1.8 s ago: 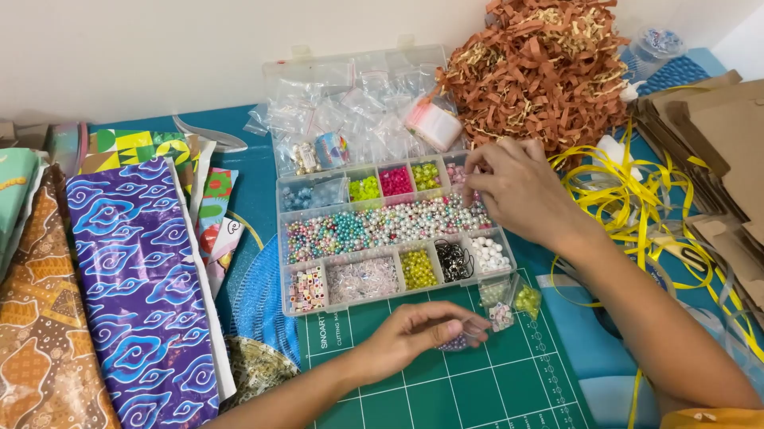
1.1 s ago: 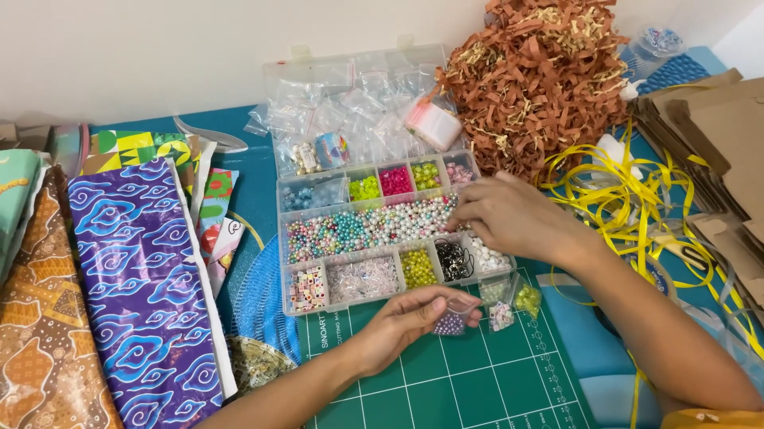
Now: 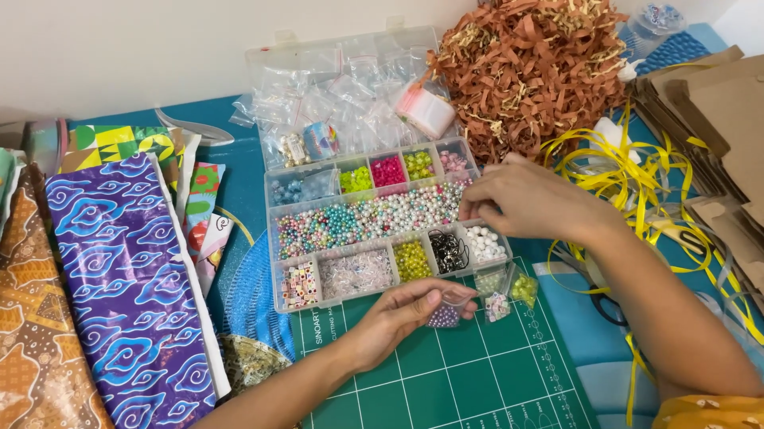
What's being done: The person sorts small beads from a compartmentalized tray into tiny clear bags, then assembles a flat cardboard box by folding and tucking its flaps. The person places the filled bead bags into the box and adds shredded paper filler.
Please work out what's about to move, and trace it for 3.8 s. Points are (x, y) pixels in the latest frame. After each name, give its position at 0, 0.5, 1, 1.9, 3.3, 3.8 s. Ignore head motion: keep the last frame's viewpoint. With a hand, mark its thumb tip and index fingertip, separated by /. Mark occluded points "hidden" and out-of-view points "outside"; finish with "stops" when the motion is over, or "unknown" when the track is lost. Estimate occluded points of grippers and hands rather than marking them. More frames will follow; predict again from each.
small clear bag of purple beads: (445, 312) (451, 310) (473, 293) (455, 283) stops
small clear bag for white beads: (318, 185) (318, 185) (318, 185) (318, 185) hidden (402, 288)
left hand: (440, 297)/(471, 292) (446, 304)/(467, 288) (459, 324)/(460, 345) outside (331, 209)/(339, 171) (411, 304)/(430, 284)
right hand: (478, 208)/(472, 223) (466, 327)/(462, 293) (482, 284)/(497, 279) outside/(269, 405) (420, 403)/(400, 407) (465, 332)/(458, 320)

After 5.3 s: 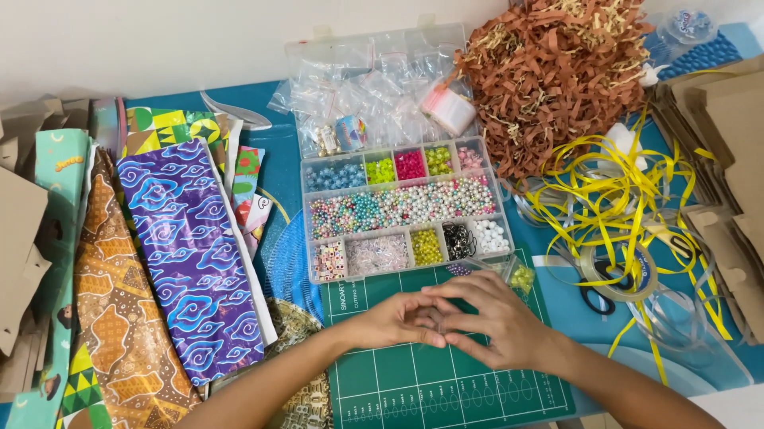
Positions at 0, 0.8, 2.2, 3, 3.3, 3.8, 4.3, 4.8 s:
left hand: (440, 343)/(459, 320) (441, 332)/(458, 304) (441, 320)/(459, 292) (441, 312)/(460, 289) stops
right hand: (445, 339)/(432, 330) (454, 329)/(449, 320) (490, 244)/(481, 220) (496, 244)/(483, 233) (500, 245)/(486, 236) (497, 246)/(491, 240) (477, 276)/(472, 265) (458, 294)/(443, 278)

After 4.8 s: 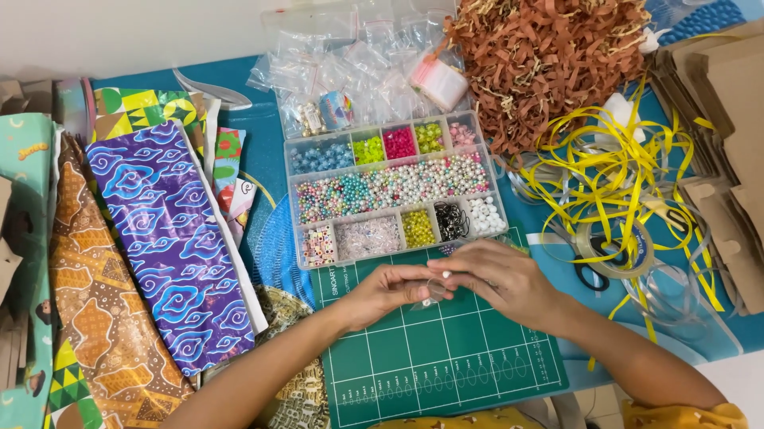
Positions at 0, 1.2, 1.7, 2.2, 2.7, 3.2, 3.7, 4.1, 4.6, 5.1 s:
right hand: (452, 277)/(435, 262) (472, 238)/(475, 221) (495, 237)/(484, 229) (490, 232)/(487, 223) (496, 214)/(485, 204) (467, 278)/(442, 278) (468, 292)/(434, 284) (485, 228)/(474, 219) (469, 231)/(462, 237) (479, 240)/(458, 235)

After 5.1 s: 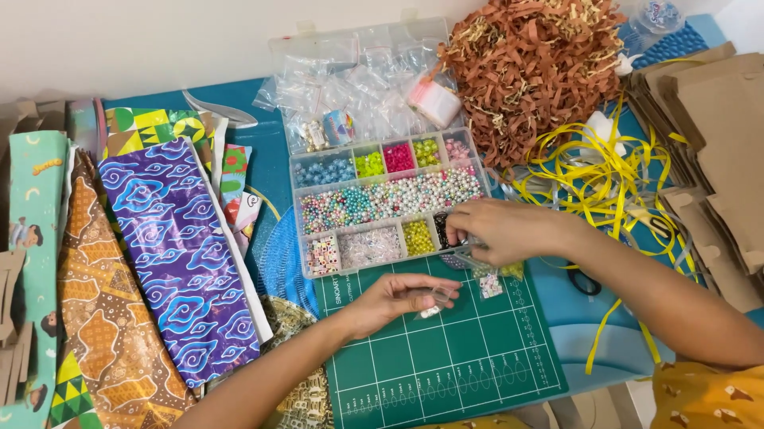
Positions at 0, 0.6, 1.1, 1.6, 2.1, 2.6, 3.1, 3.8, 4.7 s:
right hand: (476, 247)/(456, 242) (460, 226)/(456, 229) (445, 225)/(451, 228) (485, 216)/(484, 213) (490, 242)/(478, 234) (489, 237)/(481, 227) (496, 225)/(488, 220) (454, 289)/(439, 282) (483, 248)/(475, 228)

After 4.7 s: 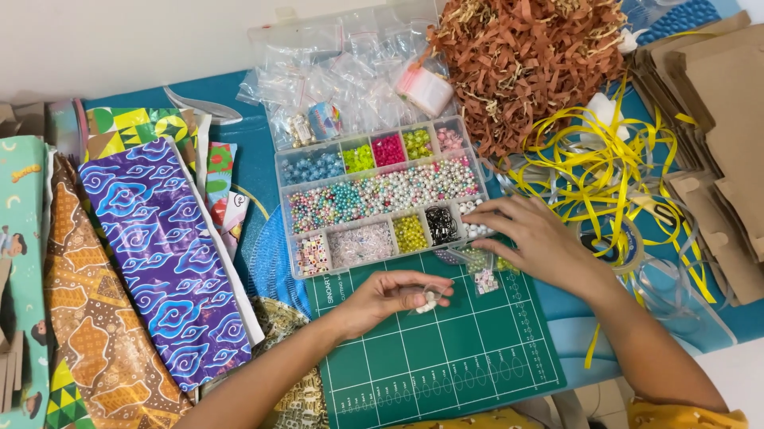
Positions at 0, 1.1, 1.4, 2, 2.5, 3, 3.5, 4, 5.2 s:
small clear bag for white beads: (426, 300) (427, 300) (427, 299) (426, 300) (428, 300) (422, 298) (432, 287) (431, 299) (485, 284)
right hand: (475, 244)/(467, 223) (483, 225)/(470, 221) (480, 219)/(465, 212) (438, 291)/(421, 283) (429, 294)/(404, 278) (423, 305)/(419, 291) (437, 292)/(440, 273) (443, 301)/(436, 293) (500, 284)/(501, 267)

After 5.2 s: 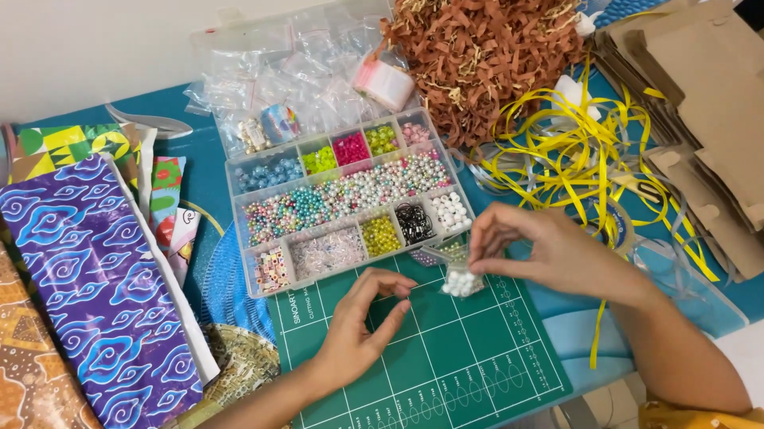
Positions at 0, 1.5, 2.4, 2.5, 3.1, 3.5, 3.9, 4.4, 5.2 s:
small empty clear zip bag: hidden hidden hidden hidden (428, 279) (455, 329) (449, 352) (437, 334) (430, 324)
small metal key ring: hidden hidden hidden hidden hidden hidden hidden (432, 211) (438, 299)
left hand: (407, 302)/(413, 286) outside (304, 86)/(320, 55) (310, 84)/(321, 58) (406, 277)/(413, 270) (448, 343)/(453, 313) (448, 359)/(441, 345) (450, 355)/(443, 337) (433, 318)/(445, 311)
right hand: (475, 275)/(473, 255) (456, 232)/(454, 231) (463, 239)/(457, 239) (463, 238)/(458, 241) (450, 233)/(440, 219) (421, 230)/(414, 224) (429, 221)/(403, 221) (445, 217)/(439, 211) (455, 305)/(446, 289)

